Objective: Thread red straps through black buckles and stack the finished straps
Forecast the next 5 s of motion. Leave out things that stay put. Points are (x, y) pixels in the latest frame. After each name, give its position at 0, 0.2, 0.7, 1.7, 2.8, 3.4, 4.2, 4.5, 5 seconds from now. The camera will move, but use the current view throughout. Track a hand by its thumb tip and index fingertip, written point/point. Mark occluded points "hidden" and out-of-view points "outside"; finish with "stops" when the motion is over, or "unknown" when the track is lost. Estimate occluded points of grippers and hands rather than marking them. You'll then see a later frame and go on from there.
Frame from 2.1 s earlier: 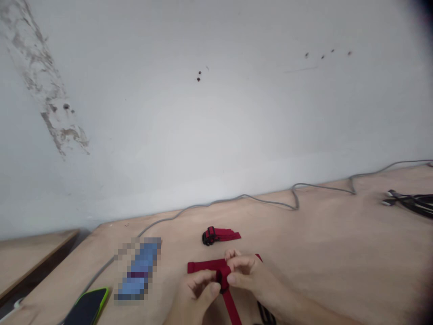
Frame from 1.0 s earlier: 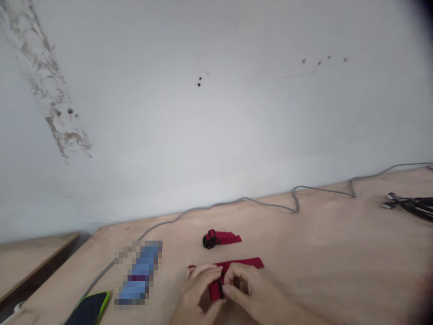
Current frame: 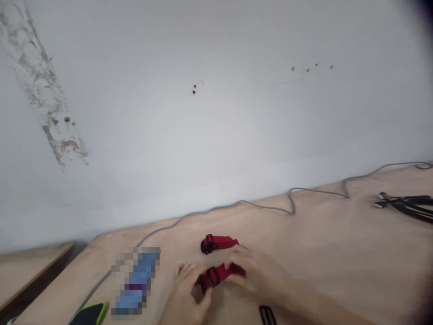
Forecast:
red strap with black buckles: (219, 274) (214, 242) stops
red strap: (223, 271) (223, 271) (223, 271) (225, 278) (224, 303) (212, 299) (216, 302) (216, 309) (213, 305)
black buckle: (268, 316) (268, 316) (268, 316) (268, 316) (269, 316) (245, 284) (236, 296) (227, 307) (219, 303)
left hand: (209, 285)/(214, 272) (202, 252)/(207, 244) (201, 266)/(203, 259) (198, 282)/(198, 282) (229, 306)/(229, 296) (220, 307)/(226, 293) (223, 313)/(229, 294) (228, 317)/(229, 302) (223, 309)/(226, 302)
right hand: (230, 277)/(228, 276) (222, 248)/(221, 243) (235, 259)/(232, 253) (249, 273)/(248, 270) outside/(263, 309) (242, 273)/(238, 278) (232, 284)/(233, 291) (226, 291)/(233, 297) (240, 316)/(234, 304)

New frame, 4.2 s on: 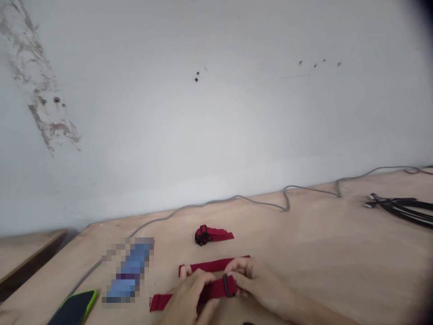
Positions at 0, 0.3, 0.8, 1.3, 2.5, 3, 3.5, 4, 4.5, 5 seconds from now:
red strap: (208, 291) (208, 298) (207, 293) (211, 300) (214, 295) (221, 293) (228, 289) (221, 292) (217, 302) (209, 298)
black buckle: (229, 285) (219, 296) (213, 292) (222, 304) (227, 292) (236, 287) (244, 282) (253, 277) (250, 278) (228, 292)
left hand: (214, 301)/(221, 284) (219, 305)/(221, 291) (215, 298)/(218, 291) (219, 310)/(218, 298) outside/(213, 286) (192, 295)/(183, 305) (209, 303)/(211, 283) (205, 304)/(209, 277) (207, 295)/(206, 314) (184, 272)/(186, 289)
right hand: (225, 274)/(225, 281) (219, 281)/(225, 286) (231, 305)/(226, 292) (224, 300)/(229, 301) (244, 286)/(249, 279) (217, 304)/(211, 290) (223, 304)/(217, 291) (215, 302)/(202, 277) (209, 313)/(198, 296) (227, 312)/(221, 293)

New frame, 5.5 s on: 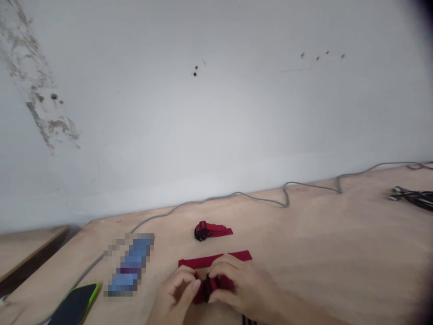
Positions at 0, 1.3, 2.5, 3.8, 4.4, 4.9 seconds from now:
red strap: (215, 286) (199, 288) (206, 289) (208, 293) (208, 223) (210, 226)
black buckle: (215, 283) (204, 284) (203, 285) (202, 296) (201, 222) (200, 223)
left hand: (200, 278)/(197, 296) (203, 296)/(207, 276) (201, 285)/(213, 282) (198, 303)/(208, 280) (196, 225)/(202, 224) (217, 257)/(221, 254)
right hand: (208, 304)/(210, 286) (208, 293)/(211, 293) (208, 283)/(218, 289) (221, 302)/(220, 298) (215, 224)/(214, 222) (241, 288)/(234, 274)

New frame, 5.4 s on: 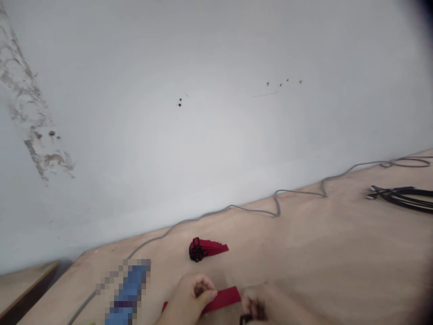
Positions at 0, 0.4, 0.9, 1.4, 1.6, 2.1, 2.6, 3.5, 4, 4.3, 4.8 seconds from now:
red strap: (218, 299) (191, 300) (192, 301) (193, 301) (195, 305) (196, 313) (202, 323) (199, 308) (204, 321) (201, 319) (219, 314)
black buckle: (245, 320) (218, 281) (217, 294) (217, 295) (212, 302) (213, 313) (214, 323) (209, 311) (215, 322) (214, 320) (242, 302)
left hand: (212, 291)/(214, 296) (191, 296)/(200, 292) (188, 294)/(197, 294) (189, 294)/(197, 298) (194, 302)/(202, 296) (204, 310)/(212, 305) outside/(221, 317) (207, 322)/(209, 302) outside/(214, 310) outside/(214, 306) outside/(205, 311)
right hand: outside (214, 282)/(220, 287) (216, 285)/(210, 291) (214, 287)/(208, 292) (212, 295)/(206, 296) (210, 293)/(212, 298) outside/(216, 313) (218, 311)/(211, 306) (216, 319)/(224, 318) (219, 313)/(229, 316) (255, 296)/(261, 289)

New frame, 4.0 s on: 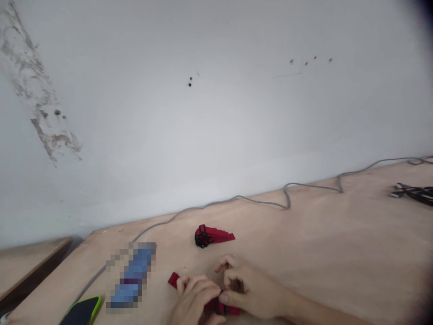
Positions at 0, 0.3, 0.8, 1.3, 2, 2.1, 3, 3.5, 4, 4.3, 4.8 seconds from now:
red strap: (212, 305) (211, 303) (231, 296) (221, 290) (216, 303) (217, 303) (217, 305) (215, 305) (212, 302) (215, 305) (261, 288)
black buckle: (221, 305) (219, 303) (248, 289) (251, 275) (251, 278) (252, 279) (255, 284) (252, 286) (251, 287) stops
black buckle: hidden hidden (206, 324) (195, 306) (199, 300) (200, 301) (200, 303) (204, 306) (200, 291) (202, 296) (201, 297)
left hand: (219, 317)/(220, 294) (218, 313)/(219, 289) outside/(210, 293) (203, 313)/(200, 308) (199, 316)/(205, 295) (200, 317)/(205, 295) (201, 320)/(202, 299) (208, 321)/(209, 300) (201, 294)/(203, 310) (205, 299)/(205, 313) (203, 300)/(203, 312)
right hand: (222, 302)/(229, 302) (225, 296)/(234, 301) (262, 284)/(269, 277) (217, 307)/(208, 293) (217, 313)/(204, 300) (215, 319)/(205, 302) (211, 315)/(212, 299) (210, 311)/(209, 301) (204, 306)/(205, 297) (204, 317)/(208, 303) (207, 320)/(198, 306)

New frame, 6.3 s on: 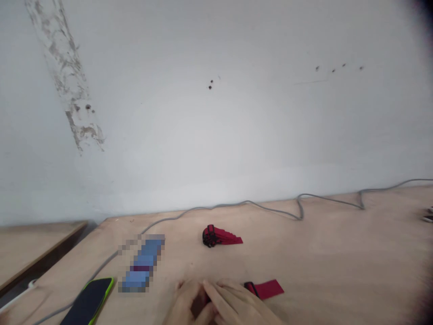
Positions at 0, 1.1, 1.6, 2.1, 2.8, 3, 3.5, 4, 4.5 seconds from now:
red strap: (265, 289) (218, 293) (219, 305) (210, 295) (217, 292) (216, 303) (219, 308) (217, 305) (214, 303)
black buckle: (250, 289) (221, 291) (216, 303) (211, 300) (205, 297) (202, 290) (212, 301) (212, 308) (209, 295)
left hand: (216, 300)/(211, 310) (206, 284)/(197, 287) (215, 297)/(201, 295) (207, 290)/(202, 292) (215, 305)/(216, 284) (209, 295)/(212, 279) (213, 306)/(220, 302) (212, 307)/(216, 315) (210, 303)/(218, 301)
right hand: (214, 320)/(204, 288) (222, 310)/(215, 286) outside/(209, 314) unknown

